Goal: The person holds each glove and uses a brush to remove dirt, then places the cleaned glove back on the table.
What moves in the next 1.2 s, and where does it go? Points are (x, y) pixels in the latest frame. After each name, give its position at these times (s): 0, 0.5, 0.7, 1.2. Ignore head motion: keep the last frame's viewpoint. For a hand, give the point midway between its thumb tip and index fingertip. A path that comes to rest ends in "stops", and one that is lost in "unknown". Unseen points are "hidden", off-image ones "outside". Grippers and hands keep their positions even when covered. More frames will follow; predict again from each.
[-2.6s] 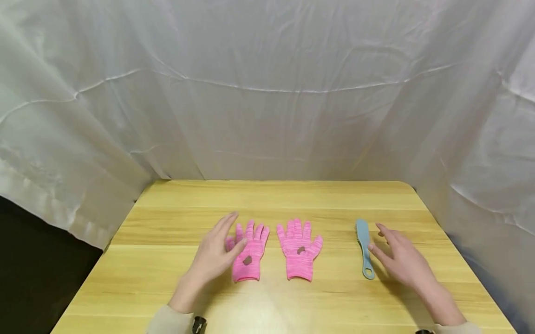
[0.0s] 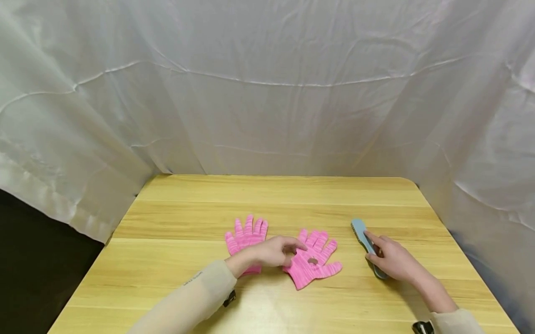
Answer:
pink knit glove: (311, 262) (306, 258) (306, 255) (301, 232)
light blue brush: (367, 245) (366, 242) (367, 238) (353, 220)
left hand: (299, 258) (301, 252) (301, 248) (293, 225)
right hand: (366, 243) (366, 239) (368, 234) (355, 219)

